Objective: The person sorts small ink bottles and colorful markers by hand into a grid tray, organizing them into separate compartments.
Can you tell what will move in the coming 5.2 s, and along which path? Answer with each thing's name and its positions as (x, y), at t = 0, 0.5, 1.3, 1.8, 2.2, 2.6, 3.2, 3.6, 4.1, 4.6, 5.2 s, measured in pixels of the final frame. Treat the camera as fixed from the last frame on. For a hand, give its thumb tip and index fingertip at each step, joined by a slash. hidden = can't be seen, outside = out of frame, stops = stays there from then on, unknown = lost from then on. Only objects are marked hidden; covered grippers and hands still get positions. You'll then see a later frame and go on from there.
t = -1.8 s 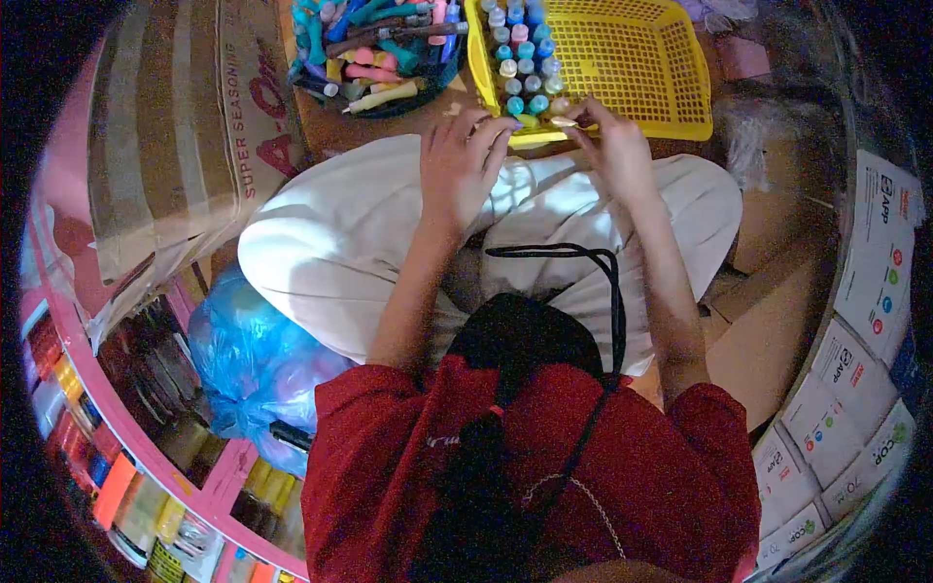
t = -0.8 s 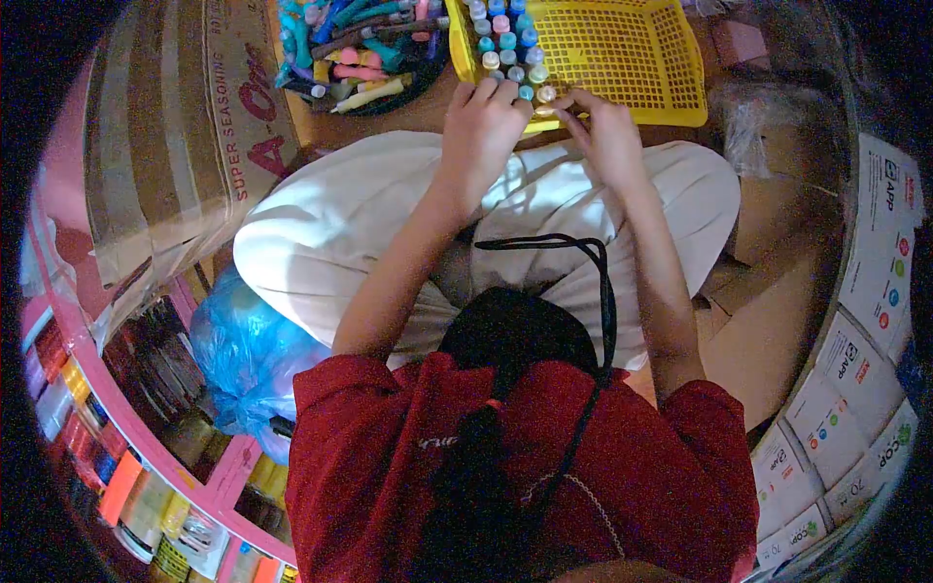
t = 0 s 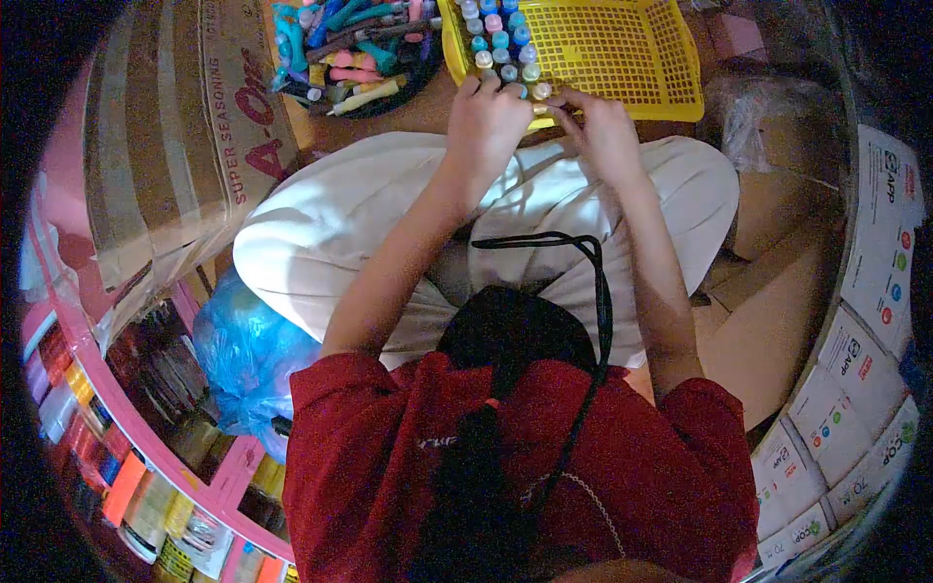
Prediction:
dark gray marker: (410, 28) (410, 28) (410, 28) (410, 28) (410, 28) (410, 28) (410, 28) (410, 28) (401, 12) outside (561, 16)
charcoal marker: hidden hidden hidden (341, 31) (519, 82) outside outside outside stops
left hand: (509, 120)/(511, 115) (506, 117)/(503, 117) (359, 74)/(352, 62) (345, 47)/(352, 27) (523, 102)/(507, 67) (451, 61)/(452, 46) (452, 59)/(460, 51) (440, 57)/(448, 48) (407, 31)/(405, 17) outside outside
right hand: (553, 113)/(557, 103) (551, 113)/(556, 101) (577, 97)/(579, 91) (585, 89)/(586, 86) (535, 131)/(535, 101) (540, 4)/outside (528, 13)/(537, 4) (528, 13)/(532, 2) (551, 18)/(566, 10) outside (545, 28)/(556, 12)

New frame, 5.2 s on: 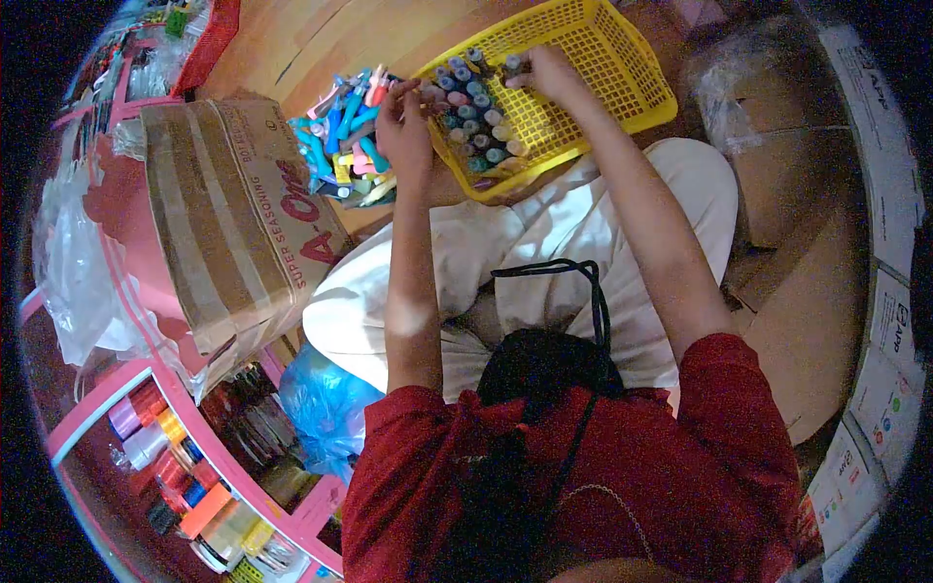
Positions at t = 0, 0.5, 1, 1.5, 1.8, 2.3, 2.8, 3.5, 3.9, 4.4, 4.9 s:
dark gray marker: (515, 66) (497, 69) (492, 72) (492, 75) (489, 74) (481, 68) stops
teal marker: hidden hidden hidden hidden hidden hidden (362, 99) (446, 55) (512, 71) (497, 85) (493, 85)
left hand: (411, 90)/(417, 84) (405, 98)/(411, 94) (400, 108)/(406, 99) (399, 109)/(406, 103) (400, 111)/(405, 101) (360, 121)/(354, 111) (374, 120)/(371, 102) (457, 72)/(450, 51) (438, 91)/(436, 78) (410, 105)/(412, 96) (397, 113)/(395, 102)
right hand: (507, 82)/(512, 63) (509, 86)/(506, 70) (502, 82)/(503, 66) (503, 80)/(503, 69) (509, 80)/(504, 68) (507, 83)/(507, 68) (513, 74)/(513, 56) (470, 89)/(464, 68) (518, 91)/(521, 72) (509, 91)/(510, 75) (506, 95)/(508, 82)

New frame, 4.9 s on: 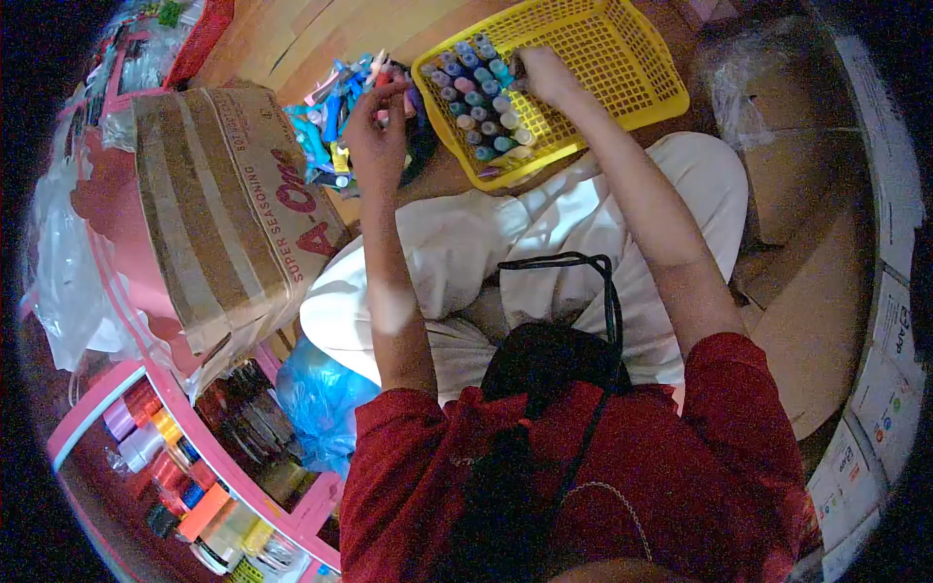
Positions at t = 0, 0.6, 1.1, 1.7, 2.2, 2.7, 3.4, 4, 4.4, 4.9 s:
periwinkle blue marker: hidden (383, 82) (355, 84) (521, 55) (521, 84) (514, 84) stops
pink marker: hidden hidden hidden hidden hidden hidden hidden (398, 104) (390, 102) (515, 62)
left hand: (402, 98)/(400, 87) (407, 86)/(396, 83) (373, 78)/(358, 80) (487, 90)/(479, 73) (486, 96)/(482, 81) (479, 94)/(481, 82) (411, 110)/(407, 99) (412, 104)/(399, 115) (410, 105)/(396, 116) (497, 89)/(487, 74)
right hand: (512, 83)/(515, 70) (523, 94)/(522, 63) (521, 55)/(518, 28) (530, 84)/(525, 58) (530, 95)/(524, 83) (525, 90)/(522, 70) (535, 95)/(530, 67) (541, 73)/(546, 55) (538, 69)/(543, 54) (511, 92)/(506, 80)

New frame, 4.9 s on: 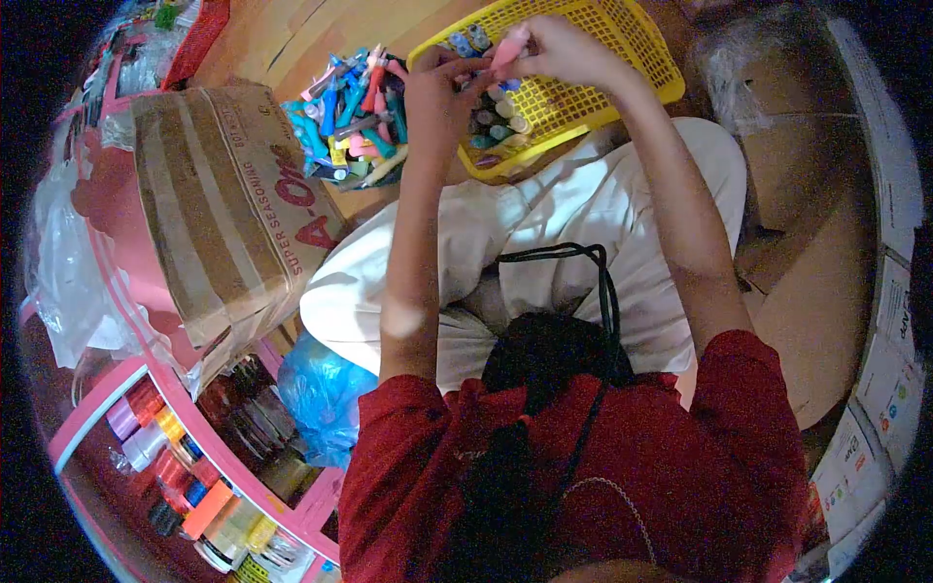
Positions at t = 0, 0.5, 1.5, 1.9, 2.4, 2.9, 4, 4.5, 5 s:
pink marker: (509, 50) (526, 80) (514, 86) stops
brown marker: hidden hidden hidden hidden (364, 117) (425, 86) (524, 98) stops
left hand: (491, 77)/(480, 62) (466, 83)/(454, 77) (443, 90)/(433, 86) (411, 94)/(400, 91) (377, 122)/(370, 109) (419, 90)/(408, 75) (452, 108)/(453, 96) (441, 110)/(441, 101) (373, 104)/(368, 101)
right hand: (505, 79)/(500, 68) (520, 101)/(525, 85) (524, 102)/(533, 85) (524, 93)/(530, 82) (547, 91)/(543, 72) (475, 91)/(467, 76) (536, 112)/(535, 92) stops

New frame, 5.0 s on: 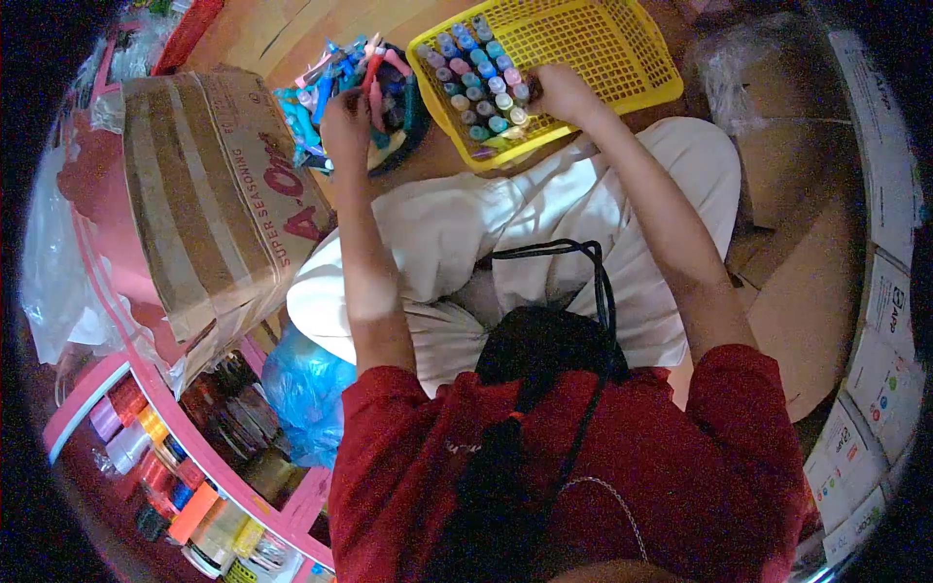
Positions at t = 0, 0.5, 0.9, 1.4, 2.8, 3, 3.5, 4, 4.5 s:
coral red marker: (370, 74) (372, 61) (404, 85) (558, 99) (533, 109) stops
salmon pink marker: (376, 105) (376, 105) (376, 105) (376, 105) (376, 105) (376, 105) (382, 92) (489, 86) (552, 20)
left hand: (369, 92)/(364, 90) (379, 65)/(364, 75) (405, 98)/(389, 90) (511, 126)/(503, 106) (458, 120)/(458, 110) (399, 116)/(393, 111) (389, 101)/(382, 100) (504, 102)/(494, 85) (482, 74)/(473, 54)
right hand: (530, 113)/(530, 90) (554, 96)/(553, 76) (510, 77)/(500, 55) (563, 110)/(560, 97) (536, 121)/(542, 97) (557, 119)/(549, 94) (562, 77)/(565, 66) (525, 115)/(509, 92) (544, 41)/(556, 32)

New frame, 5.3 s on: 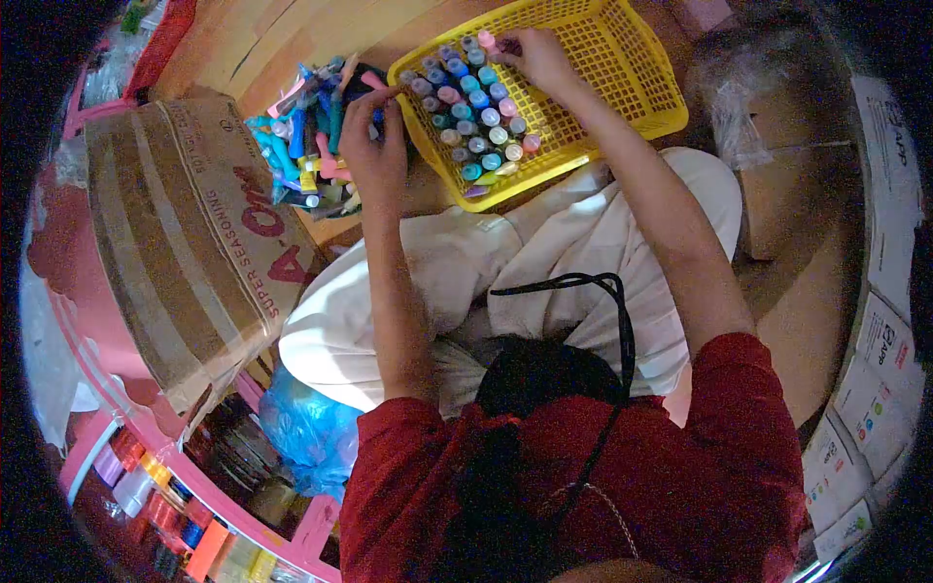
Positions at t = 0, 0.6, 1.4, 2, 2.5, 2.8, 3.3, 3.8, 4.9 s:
peach marker: (347, 71) (342, 71) (455, 20) (526, 28) (516, 32) (508, 34) stops
light gray marker: hidden hidden hidden hidden (310, 84) (309, 81) (293, 73) (475, 9) (498, 56)
left hand: (392, 103)/(392, 94) (343, 77)/(325, 70) (421, 15)/(421, 6) (418, 32)/(421, 20) (320, 89)/(312, 79) (325, 92)/(311, 83) (302, 78)/(291, 77) (475, 35)/(468, 11) (404, 55)/(403, 48)
right hand: (493, 56)/(500, 43) (497, 60)/(506, 43) (509, 40)/(497, 20) (522, 46)/(524, 31) (514, 52)/(523, 37) (504, 44)/(515, 39) (518, 55)/(525, 36) (501, 54)/(509, 33) (505, 70)/(505, 54)

